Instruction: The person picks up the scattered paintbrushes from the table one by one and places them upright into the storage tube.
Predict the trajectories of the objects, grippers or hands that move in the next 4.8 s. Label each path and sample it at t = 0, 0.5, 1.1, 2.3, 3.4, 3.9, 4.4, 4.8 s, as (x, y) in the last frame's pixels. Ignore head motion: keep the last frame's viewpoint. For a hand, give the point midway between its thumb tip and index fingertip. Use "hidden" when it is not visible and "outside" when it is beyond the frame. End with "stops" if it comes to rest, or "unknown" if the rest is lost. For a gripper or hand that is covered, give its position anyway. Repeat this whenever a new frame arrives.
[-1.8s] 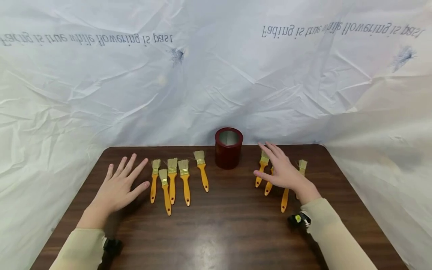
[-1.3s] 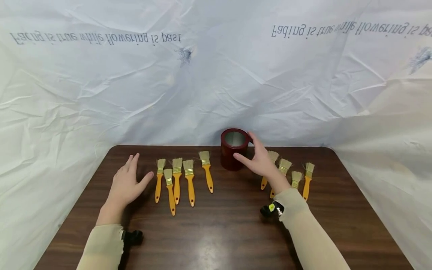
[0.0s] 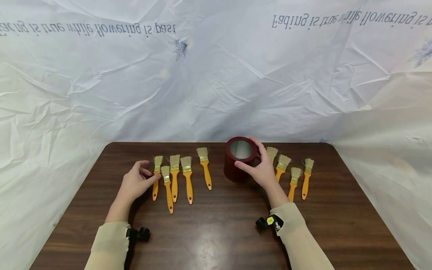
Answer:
narrow yellow-handled paintbrush: (157, 176) (153, 176) (150, 165) (214, 126) (241, 154) stops
left hand: (153, 169) (152, 174) (150, 163) (215, 122) (232, 140) (225, 142) (201, 147) (176, 160)

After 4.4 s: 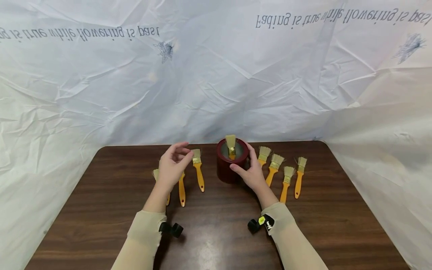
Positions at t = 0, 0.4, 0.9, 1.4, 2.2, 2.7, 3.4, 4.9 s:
narrow yellow-handled paintbrush: (157, 176) (157, 176) (157, 176) (150, 187) (143, 183) (141, 181) (141, 176) (144, 165)
left hand: (192, 149) (167, 162) (159, 179) (153, 178) (147, 178) (146, 179) (143, 174) (145, 164)

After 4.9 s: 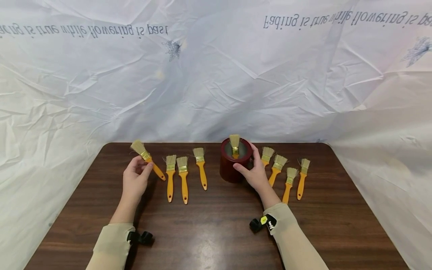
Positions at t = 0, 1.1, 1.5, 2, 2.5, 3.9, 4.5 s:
narrow yellow-handled paintbrush: (150, 161) (202, 126) (220, 133) (231, 154) stops
left hand: (150, 161) (202, 124) (220, 130) (227, 138) (227, 141) (168, 162) (168, 170)

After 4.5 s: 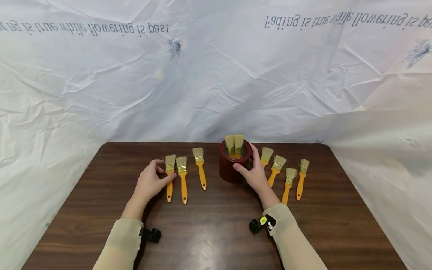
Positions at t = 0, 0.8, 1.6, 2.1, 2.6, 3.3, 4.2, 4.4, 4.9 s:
yellow-handled paintbrush: (169, 177) (162, 175) (161, 170) (161, 165) (159, 160) (159, 158) (193, 128) (212, 123) (227, 139)
left hand: (168, 170) (162, 172) (162, 168) (161, 162) (159, 156) (158, 155) (191, 126) (210, 120) (226, 135)

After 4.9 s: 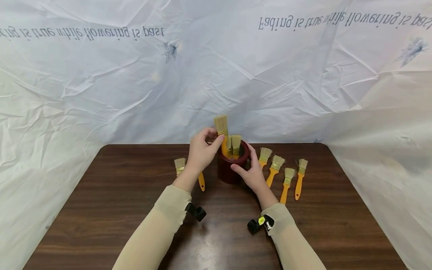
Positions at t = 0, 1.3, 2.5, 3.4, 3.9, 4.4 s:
yellow-handled paintbrush: (223, 140) (231, 154) stops
yellow-handled paintbrush: (180, 169) (180, 169) (180, 169) (170, 174) stops
left hand: (223, 135) (217, 141) (180, 165) (173, 172) stops

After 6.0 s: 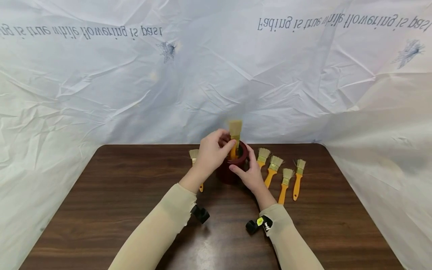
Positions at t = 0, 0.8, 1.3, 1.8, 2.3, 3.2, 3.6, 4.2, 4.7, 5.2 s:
yellow-handled paintbrush: (234, 145) (235, 156) stops
yellow-handled paintbrush: (195, 160) (195, 160) (195, 160) (196, 170) (190, 169) (189, 144) (204, 124) (222, 147) (227, 153) (224, 155)
left hand: (235, 138) (212, 137) (194, 158) (197, 164) (193, 167) (191, 140) (206, 123) (222, 141) (222, 144) (217, 142)

